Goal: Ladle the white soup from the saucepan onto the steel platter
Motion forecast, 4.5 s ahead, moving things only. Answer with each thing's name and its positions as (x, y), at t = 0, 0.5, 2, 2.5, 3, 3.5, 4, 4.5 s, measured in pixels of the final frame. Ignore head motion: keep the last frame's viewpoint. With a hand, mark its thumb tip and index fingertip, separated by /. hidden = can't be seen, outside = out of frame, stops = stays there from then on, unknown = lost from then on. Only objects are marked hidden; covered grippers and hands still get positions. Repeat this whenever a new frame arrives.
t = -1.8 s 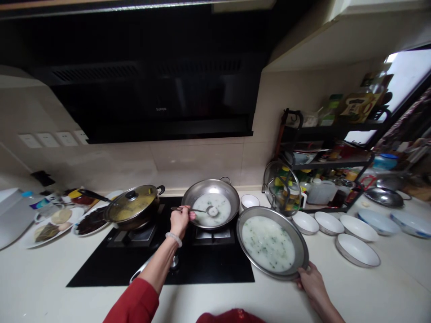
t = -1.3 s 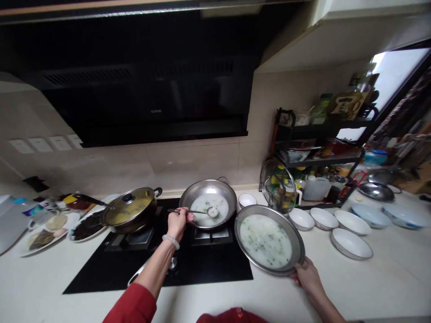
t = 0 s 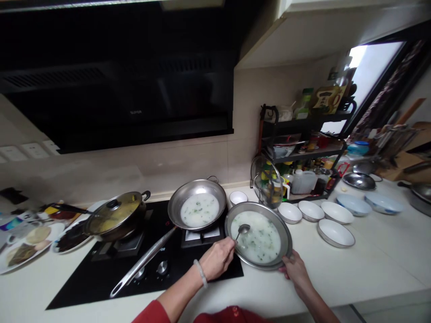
small steel ladle: (240, 232) (199, 214) (194, 218) (193, 215) (190, 213) (193, 215) (197, 211) (225, 216)
left hand: (233, 250)/(240, 249) (194, 215)/(192, 218) (177, 223)/(184, 222) (176, 223)/(179, 221) (173, 222)/(177, 220) (179, 220)/(176, 220) (183, 217)/(180, 218) (207, 221)/(207, 220)

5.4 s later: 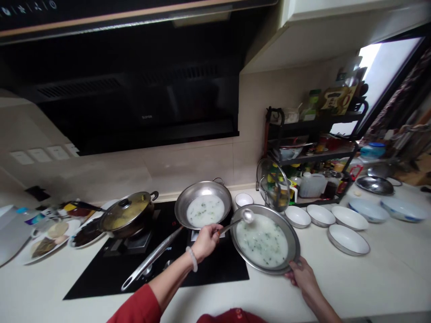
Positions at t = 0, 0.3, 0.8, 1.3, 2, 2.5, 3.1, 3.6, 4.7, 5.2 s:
small steel ladle: (240, 221) (206, 205) (190, 213) (190, 215) (190, 217) (189, 216) (190, 217) (191, 216) (206, 212) (236, 225)
left hand: (220, 233)/(224, 229) (191, 219)/(194, 215) (177, 224)/(182, 223) unknown

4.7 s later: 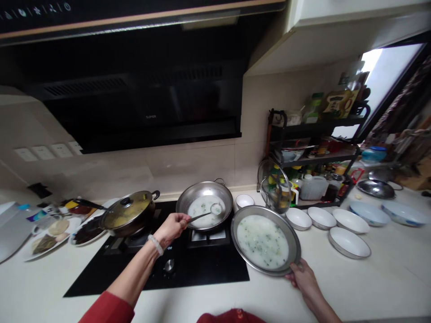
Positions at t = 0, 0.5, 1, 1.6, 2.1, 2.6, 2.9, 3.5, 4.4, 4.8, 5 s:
small steel ladle: (208, 213) (238, 226) (244, 225) (202, 212) (206, 216) (203, 215) (203, 216) (203, 216) (228, 216) (245, 234) (247, 232)
left hand: (193, 220)/(191, 221) (220, 234)/(221, 233) (223, 246)/(232, 237) (190, 223)/(195, 219) (194, 223)/(195, 223) (192, 221)/(190, 223) (190, 223)/(189, 223) (190, 223)/(188, 222) (212, 223)/(210, 223) (226, 247)/(234, 247) (227, 253)/(237, 243)

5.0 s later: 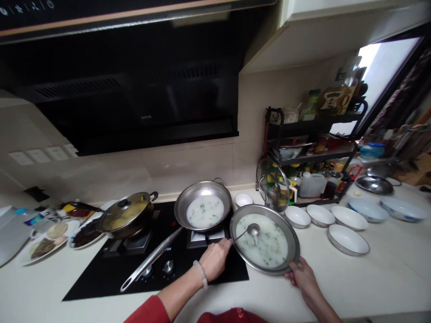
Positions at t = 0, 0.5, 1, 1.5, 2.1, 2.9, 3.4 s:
small steel ladle: (246, 231) (209, 208) (205, 217) (204, 217) (204, 217) (208, 213) (233, 221)
left hand: (226, 253)/(236, 243) (194, 222)/(197, 217) (191, 226)/(196, 224) (191, 226)/(193, 225) (192, 224)/(191, 224) (195, 220)/(192, 221) (216, 229)/(216, 228)

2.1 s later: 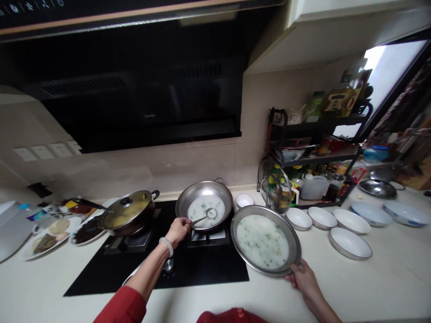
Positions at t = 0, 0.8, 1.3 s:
small steel ladle: (205, 217) (209, 212) (235, 221)
left hand: (193, 224)/(192, 224) (196, 219)/(194, 220) (217, 229)/(218, 228)

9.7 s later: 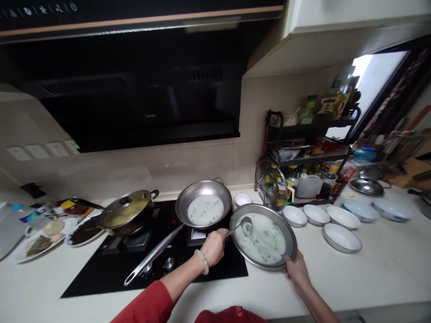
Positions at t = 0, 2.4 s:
small steel ladle: (240, 226) (198, 213)
left hand: (222, 242)/(231, 237) (184, 220)/(186, 218)

